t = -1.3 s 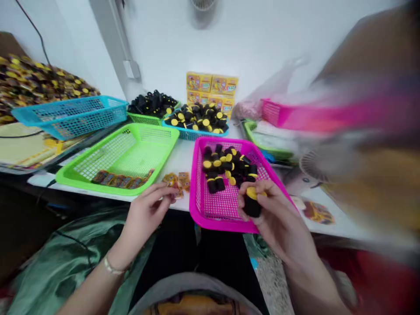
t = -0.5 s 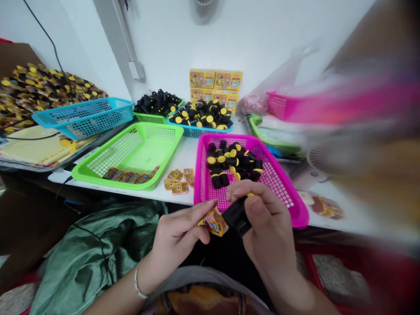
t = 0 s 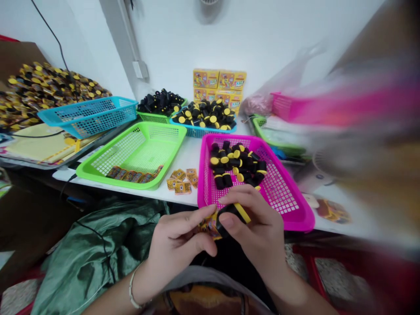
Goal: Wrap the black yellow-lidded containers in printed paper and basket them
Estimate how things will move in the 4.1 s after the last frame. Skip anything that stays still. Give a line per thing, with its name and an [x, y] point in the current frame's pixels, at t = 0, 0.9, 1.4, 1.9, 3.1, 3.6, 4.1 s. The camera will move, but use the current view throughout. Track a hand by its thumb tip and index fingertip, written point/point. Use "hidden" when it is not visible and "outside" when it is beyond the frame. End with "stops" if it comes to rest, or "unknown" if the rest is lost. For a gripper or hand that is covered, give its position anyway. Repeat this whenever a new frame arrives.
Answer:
black container with yellow lid: [230, 220] hidden hidden [204, 226] [203, 242] [203, 239] [198, 245]
yellow printed wrapper: [211, 225] hidden hidden [189, 233] [196, 250] [197, 249] hidden
left hand: [223, 239]/[224, 204] [214, 233]/[216, 189] unknown

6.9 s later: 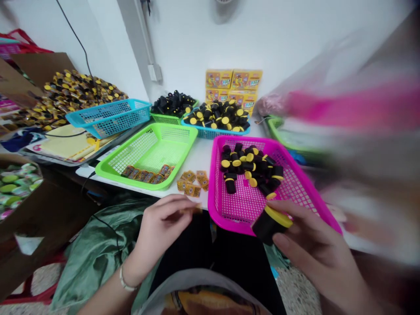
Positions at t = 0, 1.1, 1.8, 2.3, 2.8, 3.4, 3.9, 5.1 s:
black container with yellow lid: hidden hidden [211, 226] [209, 245] [209, 234] hidden [154, 160] [153, 170]
yellow printed wrapper: [192, 209] hidden hidden hidden hidden hidden [155, 161] [153, 170]
black container with yellow lid: [230, 184] [230, 184] [230, 184] [230, 184] [230, 184] [230, 184] [230, 184] [248, 247]
left hand: [189, 209]/[195, 202] [219, 239]/[186, 173] [220, 235]/[181, 173] [241, 241]/[216, 185] [225, 234]/[206, 180] [232, 244]/[221, 197] [166, 162]/[164, 160] [186, 203]/[196, 204]
right hand: [268, 230]/[266, 205] [227, 237]/[234, 218] [221, 242]/[217, 208] [219, 246]/[212, 218] [217, 245]/[210, 233] [223, 240]/[215, 229] [240, 189]/[237, 181] [254, 250]/[258, 237]

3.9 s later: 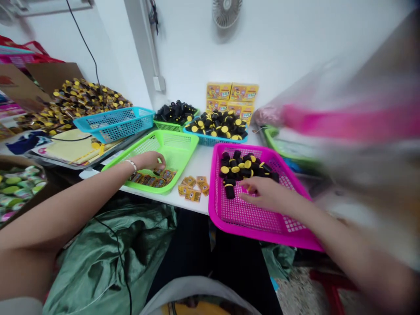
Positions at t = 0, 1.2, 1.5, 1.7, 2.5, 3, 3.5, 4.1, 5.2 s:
black container with yellow lid: [158, 165] [159, 174] [159, 174] [159, 174] [159, 174] [159, 174] [159, 174] [159, 174] hidden
black container with yellow lid: [230, 190] [247, 246] [244, 246] [253, 234] [229, 218] [217, 228] [211, 216] [210, 241] [163, 171]
yellow printed wrapper: hidden [193, 197] [190, 193] [195, 201] [211, 228] [208, 232] [206, 222] [209, 249] [163, 171]
left hand: [168, 167]/[166, 165] [187, 207]/[196, 209] [188, 200]/[194, 204] [195, 206]/[201, 201] [207, 231]/[186, 186] [222, 244]/[200, 184] [224, 233]/[194, 182] [237, 272]/[249, 214] [176, 177]/[171, 175]
right hand: [239, 194]/[236, 187] [252, 250]/[256, 237] [249, 254]/[252, 241] [257, 240]/[268, 233] [229, 218]/[225, 196] [226, 240]/[222, 216] [213, 240]/[212, 209] [208, 268]/[212, 235] [248, 217]/[244, 205]

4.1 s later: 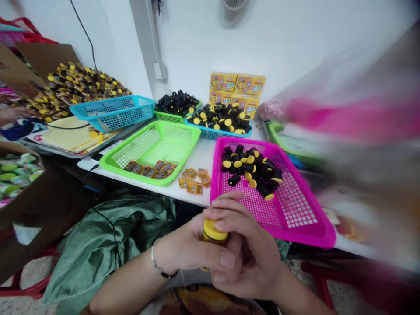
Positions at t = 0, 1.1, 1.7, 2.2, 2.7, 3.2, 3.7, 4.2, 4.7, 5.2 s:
black container with yellow lid: [214, 234] [164, 162] [154, 159] hidden hidden hidden hidden hidden hidden hidden
yellow printed wrapper: [212, 242] [164, 162] [154, 160] hidden hidden hidden hidden hidden hidden hidden
small black container: [234, 180] [234, 180] [234, 178] [241, 188] [251, 192] [264, 162] [263, 144] [194, 74] hidden hidden
yellow printed wrapper: hidden hidden hidden [196, 190] [193, 187] [191, 183] [190, 184] [192, 182] [193, 185] [198, 187]
left hand: [242, 267]/[254, 208] [177, 169]/[172, 167] [162, 160]/[162, 157] [198, 195]/[205, 196] unknown
right hand: [210, 260]/[216, 229] [251, 212]/[249, 199] [232, 181]/[232, 176] [235, 194]/[234, 188] [256, 201]/[241, 194] [255, 169]/[250, 161] [255, 150]/[257, 145] [196, 86]/[199, 81] [237, 168]/[236, 161] [247, 178]/[241, 168]

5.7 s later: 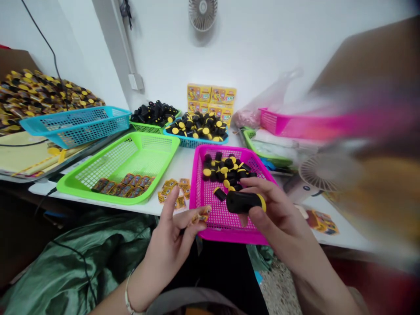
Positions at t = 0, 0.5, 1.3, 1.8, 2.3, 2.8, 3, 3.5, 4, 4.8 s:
black container with yellow lid: [245, 202] [222, 221] [198, 224] [189, 232] [190, 241] [187, 240] [189, 230] [119, 170] hidden hidden
yellow printed wrapper: [200, 217] [205, 234] [191, 228] [185, 239] [184, 238] [184, 237] [184, 237] [119, 171] hidden hidden
black container with yellow lid: [220, 194] [220, 194] [220, 194] [220, 194] [220, 194] [220, 194] [220, 194] [220, 194] [220, 197] [272, 244]
left hand: [197, 220]/[174, 185] [204, 236]/[159, 195] [207, 237]/[148, 195] [211, 250]/[198, 192] [213, 260]/[211, 193] [207, 255]/[195, 189] [202, 243]/[197, 203] [129, 171]/[126, 170] [145, 165]/[147, 158] [170, 213]/[187, 204]
right hand: [247, 206]/[240, 187] [222, 227]/[217, 202] [216, 228]/[216, 202] [199, 247]/[188, 223] [196, 255]/[191, 245] [192, 254]/[183, 244] [196, 241]/[186, 233] [229, 189]/[226, 185] [211, 198]/[214, 195] [280, 259]/[276, 230]

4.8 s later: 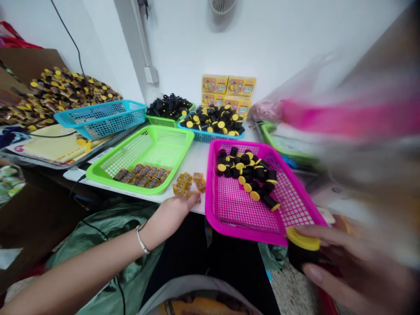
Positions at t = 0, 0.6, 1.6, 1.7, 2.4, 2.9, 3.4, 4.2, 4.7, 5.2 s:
black container with yellow lid: [303, 249] [274, 233] [227, 232] [220, 237] [223, 243] [224, 234] [224, 246] [133, 152] [131, 165] hidden
yellow printed wrapper: [191, 197] [193, 227] [214, 238] [210, 240] [214, 245] [219, 240] [170, 191] [133, 153] [131, 165] hidden
left hand: [186, 205]/[201, 198] [189, 223]/[198, 221] [220, 251]/[168, 190] [221, 251]/[170, 189] [233, 261]/[179, 183] [244, 253]/[209, 182] [249, 271]/[226, 184] [144, 163]/[141, 157] [147, 146]/[147, 145] [195, 211]/[204, 211]
right hand: [304, 263]/[302, 233] [268, 242]/[272, 217] [228, 242]/[245, 233] [225, 245]/[235, 238] [231, 247]/[234, 235] [227, 251]/[223, 233] [235, 265]/[220, 252] unknown

